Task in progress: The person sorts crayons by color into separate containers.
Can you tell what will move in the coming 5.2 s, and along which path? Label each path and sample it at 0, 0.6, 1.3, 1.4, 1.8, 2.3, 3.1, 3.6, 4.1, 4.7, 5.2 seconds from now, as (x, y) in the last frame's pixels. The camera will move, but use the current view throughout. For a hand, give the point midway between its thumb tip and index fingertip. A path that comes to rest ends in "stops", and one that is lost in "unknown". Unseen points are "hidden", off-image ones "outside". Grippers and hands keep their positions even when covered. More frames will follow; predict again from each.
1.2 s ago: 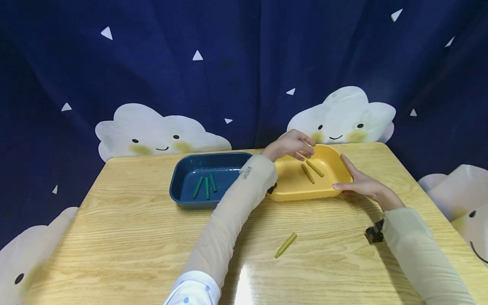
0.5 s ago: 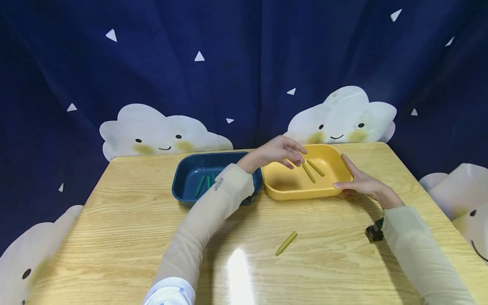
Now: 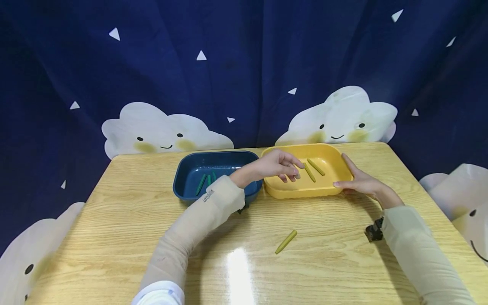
yellow crayon: (286, 241) (286, 241) (286, 241) (286, 241) (286, 241) (285, 244) (290, 236) (296, 223) (300, 191) (309, 165) (309, 153)
left hand: (302, 170) (297, 201) (296, 234) (296, 235) (295, 237) (295, 240) (300, 231) (304, 218) (305, 184) (313, 156) (312, 144)

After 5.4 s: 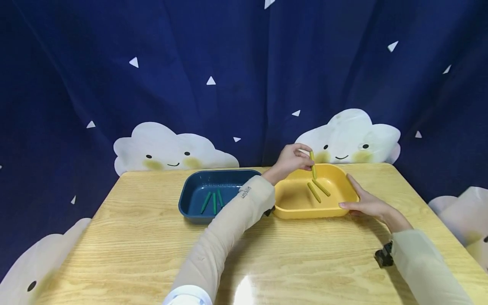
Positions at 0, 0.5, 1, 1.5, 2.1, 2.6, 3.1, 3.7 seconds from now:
yellow crayon: (313, 165) (314, 163) (317, 162) (319, 179) (321, 189) stops
left hand: (315, 157) (315, 155) (319, 155) (318, 170) (315, 179) (321, 168) (317, 161) (282, 171)

